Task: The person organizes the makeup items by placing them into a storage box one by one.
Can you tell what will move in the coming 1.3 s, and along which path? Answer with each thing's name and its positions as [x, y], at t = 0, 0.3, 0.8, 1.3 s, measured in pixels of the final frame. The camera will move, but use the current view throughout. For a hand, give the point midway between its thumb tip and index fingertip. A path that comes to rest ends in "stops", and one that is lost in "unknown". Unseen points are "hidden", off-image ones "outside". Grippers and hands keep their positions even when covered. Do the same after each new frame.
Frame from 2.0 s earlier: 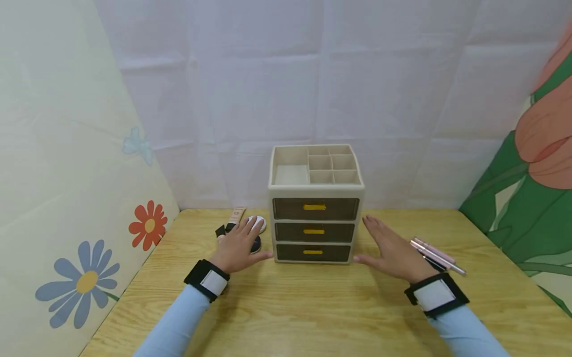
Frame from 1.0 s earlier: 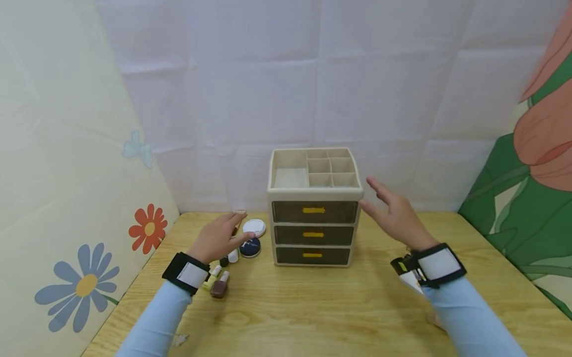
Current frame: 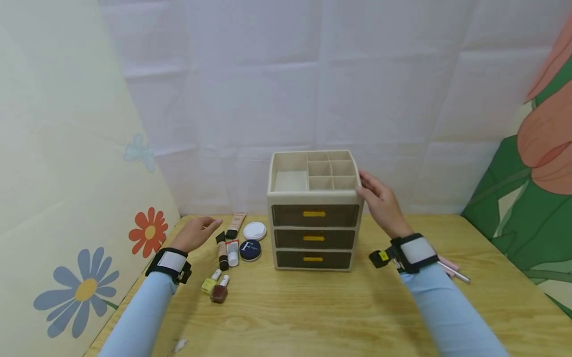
left hand: [231, 223] [232, 223] [239, 220] [245, 223]

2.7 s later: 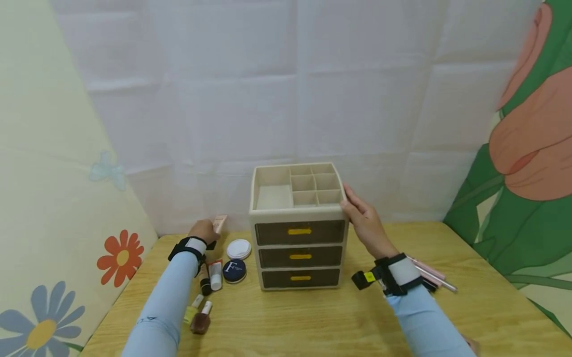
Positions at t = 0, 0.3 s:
left hand: [227, 237] [226, 222]

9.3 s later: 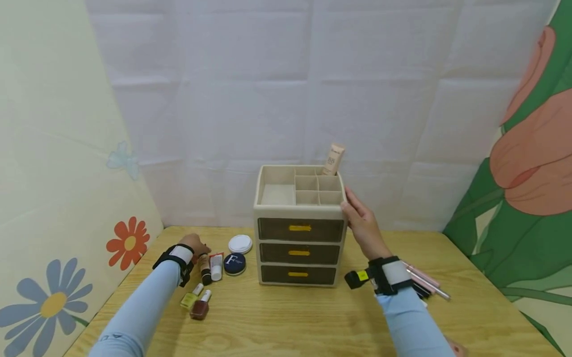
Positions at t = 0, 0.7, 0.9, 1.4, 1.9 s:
tan and black foundation tube: [205, 265] [205, 265] [206, 265] [205, 261] [201, 234]
left hand: [216, 254] [219, 257] [218, 257] [219, 252] [215, 227]

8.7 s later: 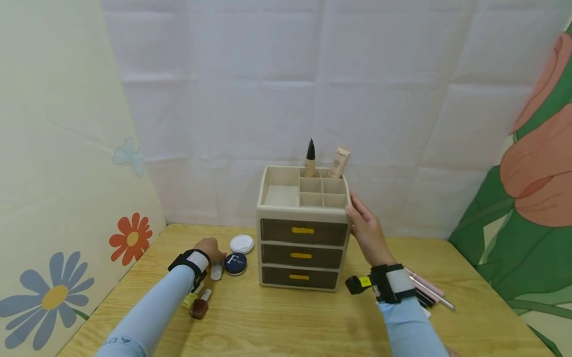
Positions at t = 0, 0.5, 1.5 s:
small white and orange tube: [217, 268] [217, 267] [211, 226]
left hand: [231, 259] [232, 258] [225, 219]

